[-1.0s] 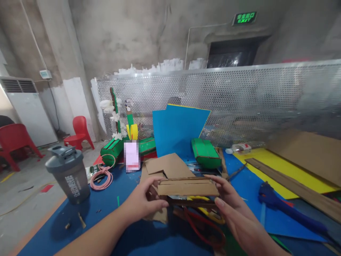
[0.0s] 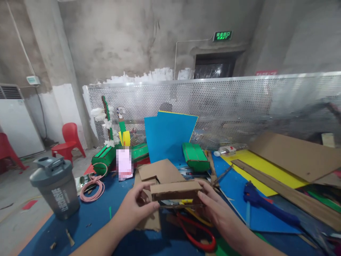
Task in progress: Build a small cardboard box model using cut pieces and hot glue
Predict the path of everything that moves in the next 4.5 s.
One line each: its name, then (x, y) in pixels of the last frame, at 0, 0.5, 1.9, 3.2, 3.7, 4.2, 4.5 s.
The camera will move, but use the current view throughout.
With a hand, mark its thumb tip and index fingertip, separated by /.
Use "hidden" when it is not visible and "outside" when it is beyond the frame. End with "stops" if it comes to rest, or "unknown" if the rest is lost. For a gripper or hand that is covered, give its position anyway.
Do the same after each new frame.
left hand: (160, 203)/(154, 188) (158, 199)/(153, 183) (162, 193)/(159, 186) (158, 190)/(158, 189) (159, 190)/(158, 187) (157, 193)/(156, 175) (156, 193)/(156, 178)
right hand: (196, 187)/(188, 181) (194, 188)/(187, 183) (195, 190)/(189, 192) (199, 192)/(192, 192) (197, 194)/(187, 190) (191, 207)/(189, 187) (193, 207)/(188, 191)

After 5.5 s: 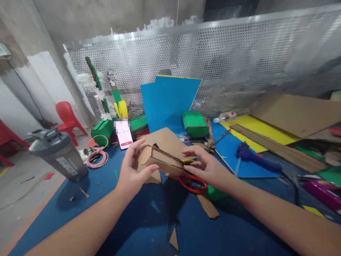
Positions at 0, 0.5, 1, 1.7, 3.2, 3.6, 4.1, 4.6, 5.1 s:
faceted brown cardboard box model: (161, 161) (161, 170) (150, 166) (155, 161) (160, 163) (163, 165) (165, 167) (163, 163) (158, 160)
blue hot glue gun: (247, 153) (252, 154) (244, 155) (210, 167) (213, 171) (216, 172) (211, 172) (213, 172) (217, 172)
left hand: (158, 165)/(146, 142) (143, 146)/(147, 143) (159, 170)/(152, 144) (164, 168)/(154, 150) (169, 173)/(157, 152) (172, 175)/(162, 153) (171, 176)/(165, 156) (177, 177)/(160, 153) (176, 179)/(156, 151)
right hand: (183, 165)/(182, 155) (260, 161)/(258, 160) (246, 160)/(246, 157) (203, 170)/(196, 172) (202, 178)/(197, 175) (207, 181)/(198, 176) (201, 181)/(195, 179) (202, 180)/(198, 180) (205, 180)/(202, 180)

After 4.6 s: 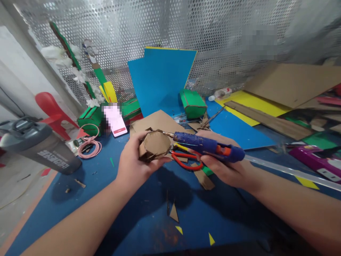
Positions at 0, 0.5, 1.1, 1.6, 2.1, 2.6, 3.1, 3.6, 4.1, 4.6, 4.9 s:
faceted brown cardboard box model: (156, 145) (150, 142) (152, 145) (155, 142) (154, 141) (155, 141) (166, 161) (169, 164) (172, 158) (169, 153) (167, 148)
blue hot glue gun: (208, 146) (212, 146) (218, 147) (216, 136) (214, 135) (213, 134) (209, 141) (205, 148) (206, 147) (208, 149) (208, 150)
left hand: (171, 157)/(152, 135) (170, 158)/(148, 133) (173, 163)/(151, 134) (170, 159)/(154, 130) (168, 156)/(154, 128) (168, 156)/(155, 131) (172, 156)/(161, 142) (170, 153)/(162, 144) (163, 148)/(163, 142) (158, 147)/(157, 137) (155, 147)/(154, 133)
right hand: (196, 156)/(193, 157) (200, 156)/(197, 156) (206, 159)/(202, 160) (217, 142)/(199, 153) (218, 139)/(200, 153) (218, 139)/(202, 151) unknown

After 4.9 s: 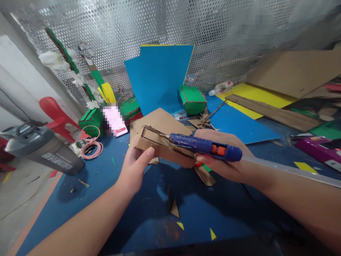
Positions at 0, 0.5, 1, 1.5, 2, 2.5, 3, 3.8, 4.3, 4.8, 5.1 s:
faceted brown cardboard box model: (165, 146) (158, 142) (147, 139) (138, 135) (143, 139) (133, 136) (129, 134) (158, 145) (165, 149) (167, 152) (168, 153)
blue hot glue gun: (205, 146) (206, 146) (204, 144) (202, 142) (203, 145) (202, 142) (202, 142) (209, 143) (205, 155) (208, 156) (212, 156)
left hand: (152, 146)/(152, 132) (143, 145)/(142, 128) (131, 141)/(133, 124) (119, 133)/(122, 118) (124, 135)/(127, 121) (109, 131)/(112, 116) (106, 131)/(111, 118) (143, 142)/(141, 129) (159, 154)/(151, 135) (166, 159)/(154, 139) (168, 161)/(155, 141)
right hand: (192, 157)/(201, 158) (193, 156)/(201, 158) (192, 155)/(201, 158) (191, 150)/(200, 153) (192, 155)/(191, 156) (192, 151)/(201, 155) (192, 151)/(196, 152) (196, 151)/(201, 151) (192, 162)/(194, 158) (193, 163)/(194, 159) (195, 164)/(197, 161)

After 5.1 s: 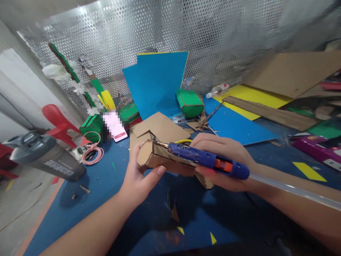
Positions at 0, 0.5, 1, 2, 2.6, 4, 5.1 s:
blue hot glue gun: (207, 160) (209, 161) (211, 160) stops
left hand: (165, 166)/(153, 146) (165, 167)/(154, 146) (166, 168)/(154, 147) (161, 166)/(148, 145) (163, 168)/(149, 144) (157, 165)/(148, 143) (144, 161)/(140, 139)

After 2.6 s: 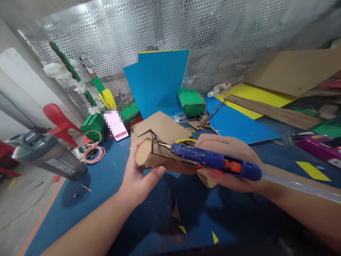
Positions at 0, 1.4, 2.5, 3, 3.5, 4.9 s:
faceted brown cardboard box model: (166, 156) (166, 156) (161, 154) (165, 156) (159, 152) (152, 151)
left hand: (165, 166)/(151, 143) (159, 163)/(150, 141) (146, 159)/(141, 138) (162, 164)/(149, 142) (145, 160)/(139, 138) (132, 154)/(127, 131)
right hand: (197, 169)/(200, 167) (198, 169)/(198, 164) (200, 171)/(200, 165) (195, 169)/(195, 163) (196, 167)/(196, 162) (197, 165)/(198, 162)

